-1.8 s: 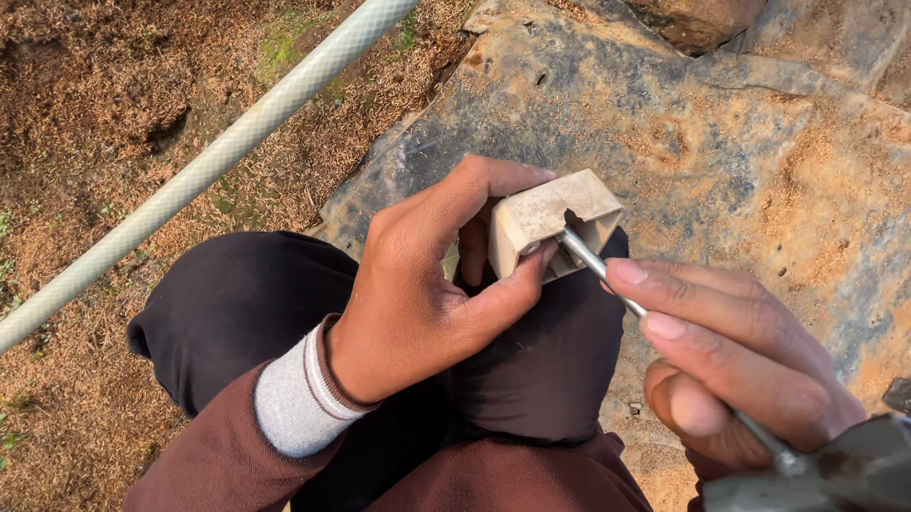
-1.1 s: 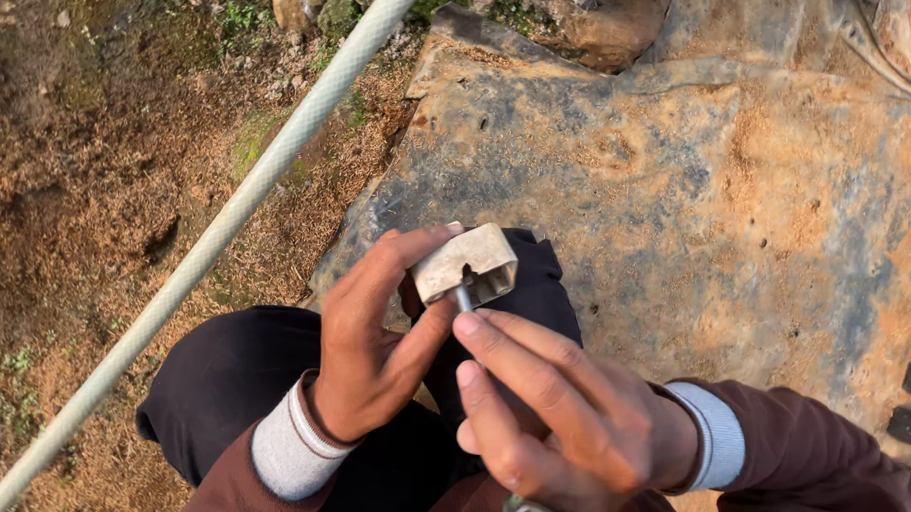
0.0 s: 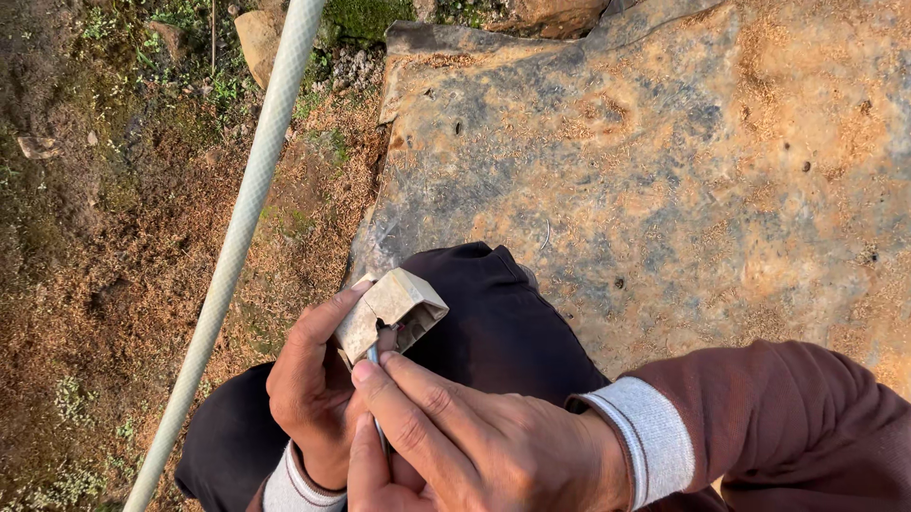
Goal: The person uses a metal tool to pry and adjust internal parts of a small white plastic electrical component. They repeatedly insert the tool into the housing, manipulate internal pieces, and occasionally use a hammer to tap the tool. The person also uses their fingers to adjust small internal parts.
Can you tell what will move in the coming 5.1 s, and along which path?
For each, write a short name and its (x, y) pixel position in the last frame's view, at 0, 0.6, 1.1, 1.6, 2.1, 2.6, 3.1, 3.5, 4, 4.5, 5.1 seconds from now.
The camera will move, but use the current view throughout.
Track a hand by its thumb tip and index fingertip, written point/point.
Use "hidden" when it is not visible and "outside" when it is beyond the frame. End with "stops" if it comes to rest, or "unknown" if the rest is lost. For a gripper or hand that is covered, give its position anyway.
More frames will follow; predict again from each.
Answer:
white plastic light switch box: (390, 316) (399, 302) (417, 328) (432, 318) (400, 304) (334, 308) (299, 334) (296, 339) (302, 329) (286, 330) (309, 318)
metal T-shaped socket wrench with screwdriver shaft: (383, 434) outside (520, 259) (513, 239) (493, 223) (453, 217) (460, 246) (454, 250) (453, 240) (431, 242) (468, 224)
left hand: (387, 331)/(354, 293) (388, 329)/(364, 285) (411, 345)/(391, 301) (416, 352)/(396, 302) (383, 333)/(344, 283) (330, 334)/(261, 281) (297, 363)/(240, 303) (290, 369)/(239, 299) (293, 372)/(281, 292) (274, 366)/(273, 292) (354, 385)/(184, 366)
right hand: (380, 422)/(384, 375) (361, 456)/(376, 421) (506, 299)/(496, 269) (463, 319)/(458, 280) (423, 311)/(432, 267) (356, 320)/(379, 259) (336, 348)/(355, 280) (333, 351)/(353, 289) (343, 336)/(361, 279) (329, 346)/(334, 285) (347, 313)/(370, 276)

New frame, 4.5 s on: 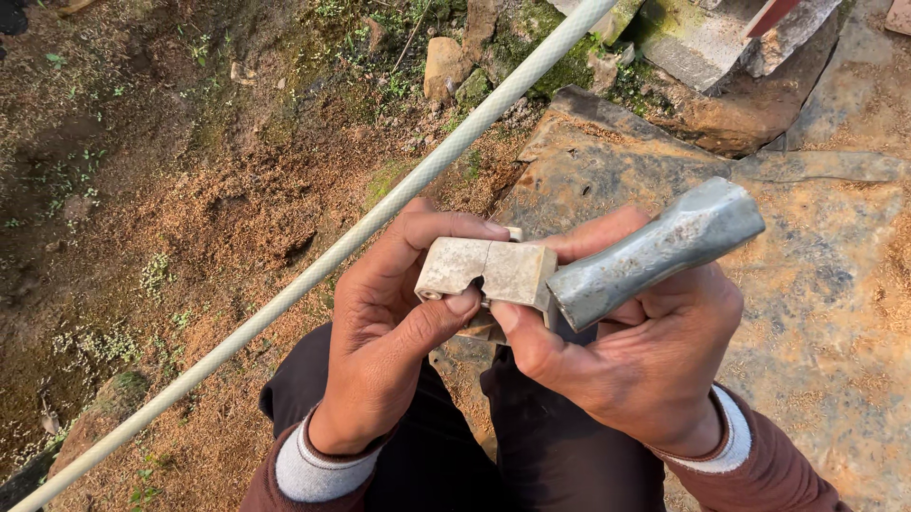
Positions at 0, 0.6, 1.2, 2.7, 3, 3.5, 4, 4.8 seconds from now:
white plastic light switch box: (487, 276) (518, 274) (514, 279) (478, 303) (472, 300) (485, 298) (485, 290) (447, 273)
metal T-shaped socket wrench with screwdriver shaft: (653, 256) (691, 255) (687, 248) (615, 256) (610, 262) (630, 252) (624, 242) (805, 352)
left hand: (473, 299)/(488, 242) (523, 347)/(450, 258) (521, 326)/(462, 215) (462, 324)/(465, 253) (453, 319)/(462, 258) (468, 322)/(461, 264) (471, 321)/(456, 264) (438, 289)/(425, 243)
right hand: (512, 306)/(541, 258) (536, 286)/(567, 265) (539, 290)/(561, 275) (506, 323)/(516, 283) (501, 323)/(512, 277) (514, 320)/(535, 268) (517, 298)/(534, 257) (880, 420)/(809, 372)

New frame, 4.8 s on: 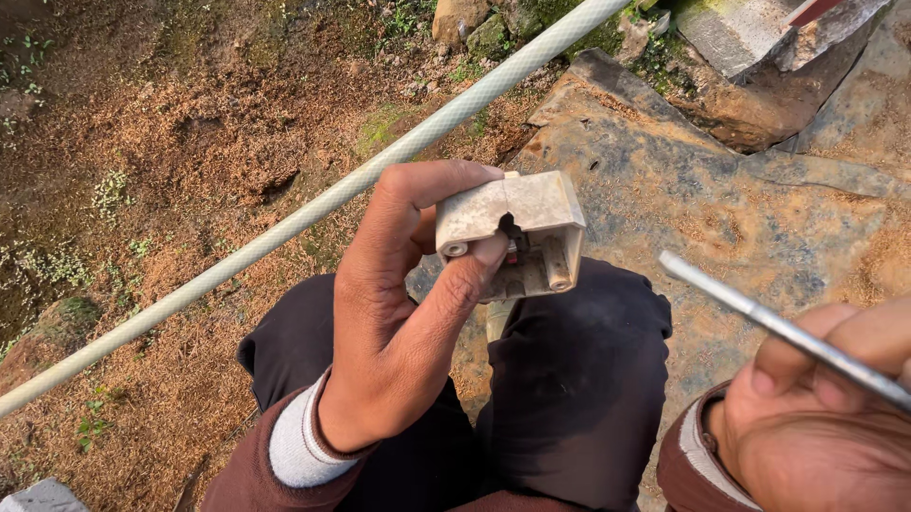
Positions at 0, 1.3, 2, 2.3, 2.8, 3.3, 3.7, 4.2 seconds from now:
white plastic light switch box: (510, 230) (580, 281) (581, 290) (579, 295) (585, 302) (587, 309) stops
metal T-shaped socket wrench with screwdriver shaft: (833, 356) (802, 422) (777, 399) (797, 418) (788, 451) (812, 446) (801, 449) (751, 494)
left hand: (496, 247)/(487, 191) (571, 291)/(570, 235) (563, 309)/(568, 245) (567, 319)/(574, 249) (571, 324)/(581, 257) (572, 332)/(585, 265) (564, 335)/(577, 262) (560, 339)/(569, 268)
right hand: (900, 429)/(833, 375) (749, 406)/(717, 328) (711, 372)/(716, 325) (738, 388)/(740, 349) (734, 420)/(721, 364) (758, 444)/(720, 372) (745, 436)/(712, 363) (675, 470)/(666, 386)

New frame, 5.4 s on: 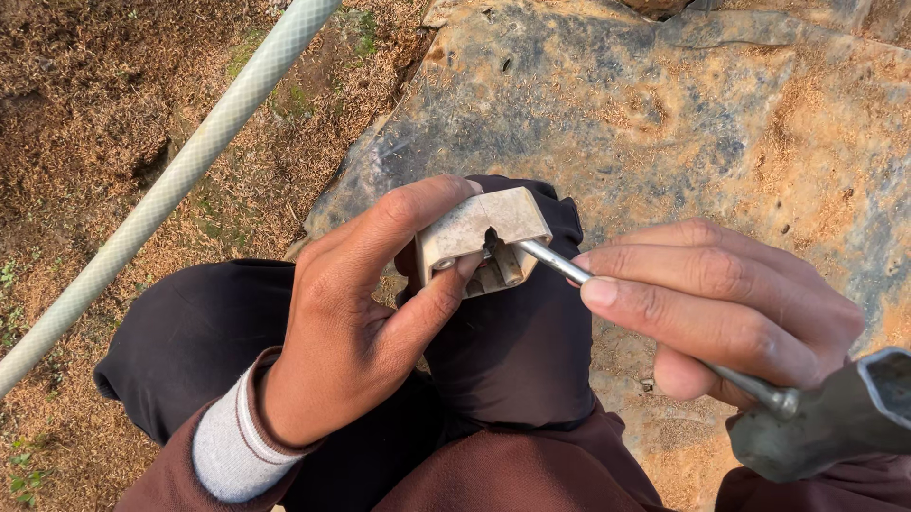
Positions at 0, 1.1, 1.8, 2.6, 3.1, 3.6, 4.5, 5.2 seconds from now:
metal T-shaped socket wrench with screwdriver shaft: (733, 373) (687, 389) (706, 366) (729, 389) (651, 410) (689, 420) (558, 458) (888, 256)
left hand: (467, 269)/(461, 187) (467, 257)/(452, 191) (476, 258)/(468, 194) (474, 275)/(466, 197) (462, 263)/(447, 195) (463, 252)/(452, 185) (463, 258)/(461, 179) (460, 251)/(450, 186)
right hand: (656, 381)/(607, 295) (620, 381)/(593, 301) (637, 367)/(615, 290) (660, 403)/(610, 299) (565, 403)/(555, 312) (622, 419)/(596, 326) (499, 394)/(522, 326) (743, 247)/(702, 204)

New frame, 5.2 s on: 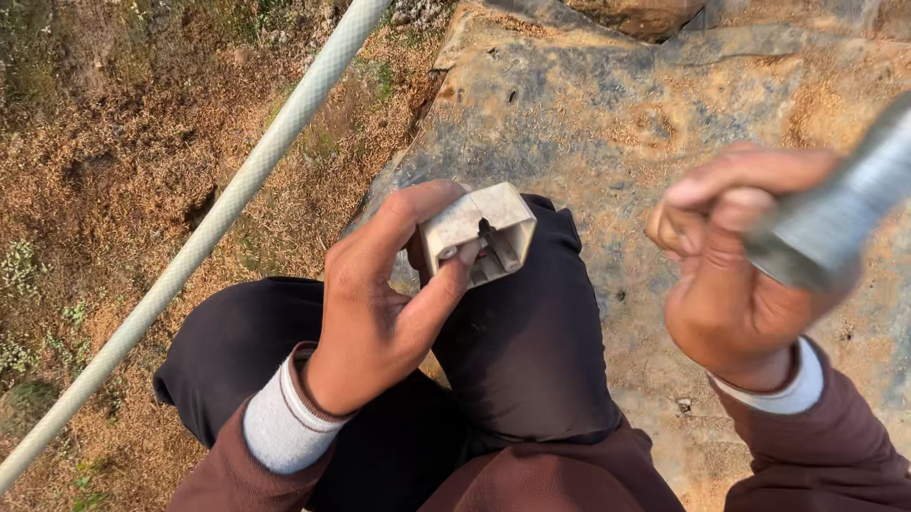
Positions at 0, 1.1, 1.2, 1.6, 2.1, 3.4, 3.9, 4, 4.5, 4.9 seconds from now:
white plastic light switch box: (478, 235) (477, 226) (476, 223) (480, 225) (479, 222) (476, 207) (478, 204) (477, 204) (465, 223) (481, 223)
metal T-shaped socket wrench with screwdriver shaft: (826, 220) (702, 210) (752, 174) (735, 300) (687, 374) (615, 350) (644, 281) (639, 283) (634, 392) (671, 365)
left hand: (465, 254)/(452, 197) (465, 253)/(453, 187) (464, 253)/(454, 183) (469, 256)/(456, 186) (472, 243)/(461, 189) (486, 235)/(443, 161) (497, 233)/(439, 162) (497, 233)/(437, 162) (483, 249)/(431, 171) (491, 246)/(459, 176)
right hand: (701, 225)/(666, 193) (629, 235)/(657, 168) (689, 287)/(720, 217) (685, 351)/(687, 272) (591, 339)/(584, 299) (550, 270)/(540, 250) (571, 261)/(582, 242) (566, 263)/(580, 243) (554, 303)/(580, 284) (594, 287)/(602, 248)

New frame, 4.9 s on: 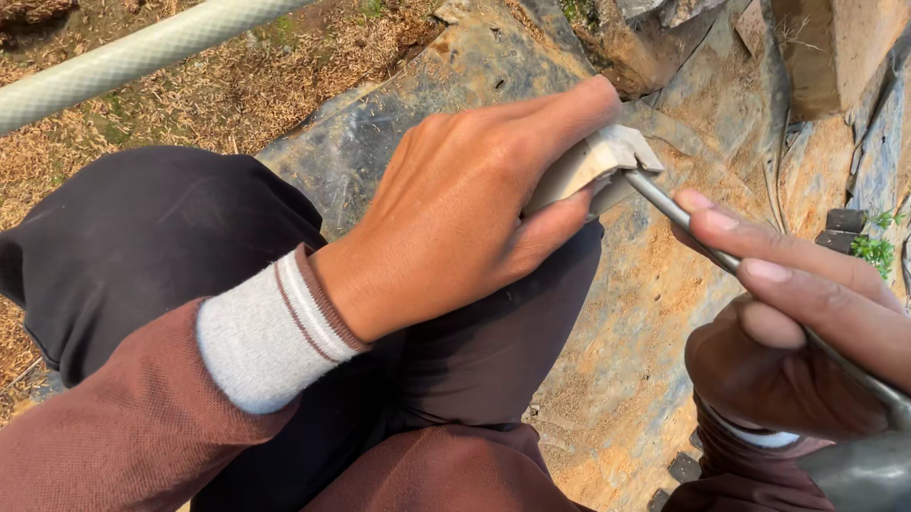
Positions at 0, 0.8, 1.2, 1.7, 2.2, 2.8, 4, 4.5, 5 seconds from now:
white plastic light switch box: (598, 168) (604, 153) (615, 155) (610, 156) (638, 154) (611, 166) (595, 192) (636, 211) (592, 216)
metal T-shaped socket wrench with screwdriver shaft: (826, 348) (753, 332) (759, 252) (732, 332) (729, 241) (755, 275) (725, 192) (692, 330) (645, 324)
left hand: (586, 197)/(609, 105) (589, 192)/(605, 77) (600, 187)/(614, 71) (603, 193)/(608, 84) (600, 176)/(623, 84) (574, 200)/(612, 99) (581, 211)/(615, 129) (601, 220)/(669, 246) (513, 220)/(577, 273)
right hand: (752, 261)/(764, 227) (694, 259)/(715, 253) (716, 258)/(731, 239) (712, 273)/(730, 244) (709, 261)/(727, 232) (715, 274)/(737, 241) (601, 214)/(623, 160) (610, 242)/(691, 199) (579, 254)/(657, 231)

